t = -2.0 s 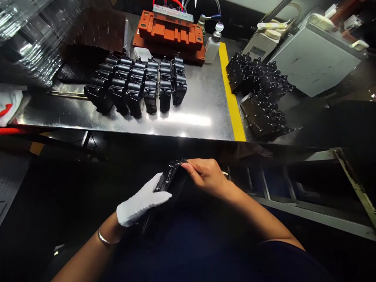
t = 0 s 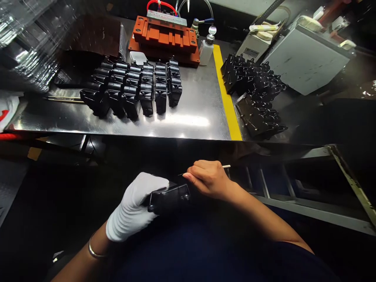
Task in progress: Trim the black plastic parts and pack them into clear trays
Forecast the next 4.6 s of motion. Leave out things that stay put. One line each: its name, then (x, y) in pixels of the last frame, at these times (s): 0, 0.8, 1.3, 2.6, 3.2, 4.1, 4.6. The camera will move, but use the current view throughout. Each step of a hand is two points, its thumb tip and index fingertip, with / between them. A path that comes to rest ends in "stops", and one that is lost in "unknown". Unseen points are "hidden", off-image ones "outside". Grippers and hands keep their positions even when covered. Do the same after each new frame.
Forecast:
black plastic housing: (169, 199) (165, 191) (166, 189) (164, 162) (157, 176) (157, 177) (156, 191)
slim trimming knife: (206, 171) (195, 176) (197, 173) hidden (187, 172) (192, 177) (180, 173)
left hand: (167, 199)/(167, 199) (163, 199)/(169, 174) (166, 192)/(169, 171) (149, 168)/(138, 156) (154, 173)/(159, 164) (156, 176)/(161, 168) (155, 188)/(156, 183)
right hand: (186, 174)/(193, 181) (176, 217)/(189, 190) (176, 206)/(193, 186) (183, 164)/(183, 166) (182, 168)/(173, 162) (183, 177)/(183, 178) (175, 172)/(175, 177)

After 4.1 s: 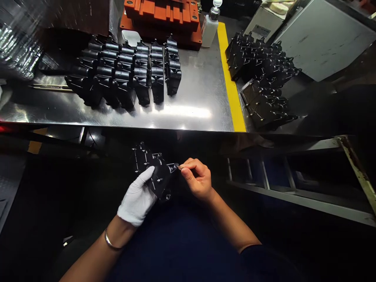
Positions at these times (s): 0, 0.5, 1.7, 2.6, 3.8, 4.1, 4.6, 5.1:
black plastic housing: (155, 171) (154, 185) (155, 173) (165, 184) (160, 176) (157, 173) (158, 172) (161, 174)
slim trimming knife: (191, 171) (179, 166) (196, 179) (212, 166) (202, 176) (199, 179) (199, 171) (206, 159)
left hand: (154, 170)/(159, 162) (152, 182)/(153, 177) (156, 183)/(163, 164) (158, 180)/(159, 181) (165, 190)/(171, 178) (166, 190)/(171, 181) (166, 178)/(168, 173) (159, 174)/(161, 167)
right hand: (181, 170)/(181, 172) (173, 166)/(174, 170) (176, 215)/(194, 195) (196, 180)/(191, 155) (188, 191)/(187, 183) (179, 207)/(195, 189) (179, 186)/(193, 181) (186, 167)/(193, 168)

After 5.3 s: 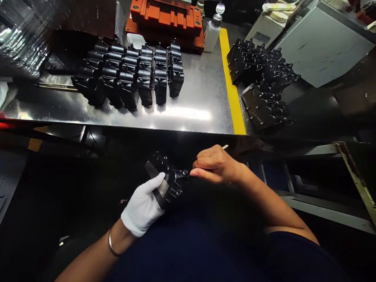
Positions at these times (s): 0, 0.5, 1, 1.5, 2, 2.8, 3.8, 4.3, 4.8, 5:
black plastic housing: (164, 178) (159, 168) (157, 168) (163, 169) (158, 171) (156, 169) (141, 164) (131, 163) (141, 165) (142, 165)
slim trimming knife: (207, 161) (198, 165) (189, 168) (191, 171) (196, 171) (196, 171) (194, 180) (192, 176) (201, 161) (195, 170)
left hand: (162, 177)/(168, 168) (152, 166)/(157, 156) (155, 171)/(155, 162) (159, 171)/(159, 163) (157, 173)/(164, 161) (158, 175)/(159, 168) (160, 173)/(152, 156) (163, 179)/(158, 177) (162, 172)/(161, 170) (166, 174)/(163, 169)
right hand: (190, 174)/(202, 176) (193, 158)/(185, 170) (181, 164)/(179, 175) (186, 166)/(182, 171) (187, 173)/(182, 174) (190, 171)/(182, 172) (184, 178)/(180, 187) (183, 175)/(197, 190) (194, 161)/(194, 153) (188, 170)/(186, 175)

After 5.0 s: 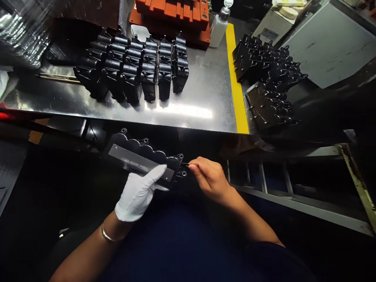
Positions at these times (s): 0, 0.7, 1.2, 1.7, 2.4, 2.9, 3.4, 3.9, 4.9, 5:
black plastic housing: (144, 161) (142, 160) (158, 162) (159, 163) (161, 162) (170, 166) (173, 194) (170, 199) (171, 191) (171, 189)
slim trimming knife: (197, 167) (204, 171) (214, 166) (214, 162) (207, 170) (201, 174) (198, 177) (194, 170) (197, 179) (194, 176)
left hand: (168, 170)/(164, 165) (171, 174)/(167, 167) (172, 169)/(173, 164) (173, 166)/(174, 159) (163, 160)/(168, 155) (164, 160)/(164, 166) (177, 173)/(169, 184) (175, 177)/(167, 186) (171, 170)/(164, 180) (169, 169)/(163, 178)
right hand: (190, 167)/(188, 171) (186, 166)/(184, 171) (193, 181)/(198, 181) (188, 179)/(198, 178) (189, 190)/(184, 171) (180, 179)/(179, 161) (186, 178)/(180, 177) (187, 169)/(183, 175) (193, 178)/(194, 192) (191, 176)/(190, 189)

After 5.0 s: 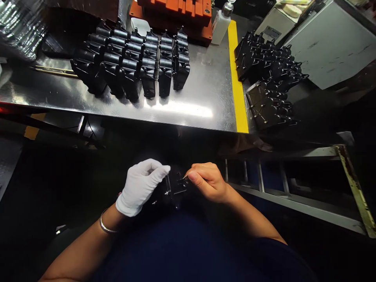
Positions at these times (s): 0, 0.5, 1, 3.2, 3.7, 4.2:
black plastic housing: (170, 186) (174, 196) (175, 191) (164, 179) (170, 176) (173, 178)
slim trimming knife: (194, 174) (196, 185) (201, 182) (200, 170) (200, 176) (203, 176)
left hand: (169, 166)/(162, 176) (176, 173)/(167, 182) (176, 170)/(169, 179) (164, 151)/(163, 168) (165, 154)/(161, 168) (166, 155)/(163, 168)
right hand: (191, 174)/(190, 187) (191, 187)/(206, 197) (184, 204)/(201, 192) (184, 168)/(185, 177) (187, 176)/(192, 187) (178, 201)/(195, 191)

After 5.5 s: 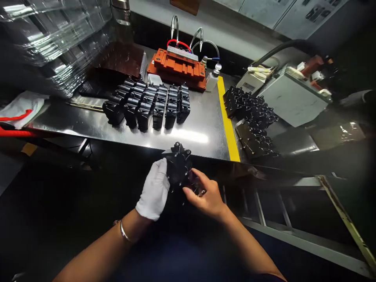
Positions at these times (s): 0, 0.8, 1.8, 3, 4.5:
black plastic housing: (179, 172) (195, 100) stops
black plastic housing: (229, 103) (236, 96) (175, 173) stops
slim trimming knife: (201, 192) (250, 116) (211, 157) (213, 165) (210, 170)
left hand: (170, 158)/(172, 156) (157, 173)/(156, 175) (173, 174)/(174, 173) (171, 176)/(173, 178) (172, 174)/(173, 174)
right hand: (185, 188)/(189, 168) (231, 102)/(238, 100) (197, 148)/(197, 153) (192, 162)/(196, 168) (194, 164)/(195, 170)

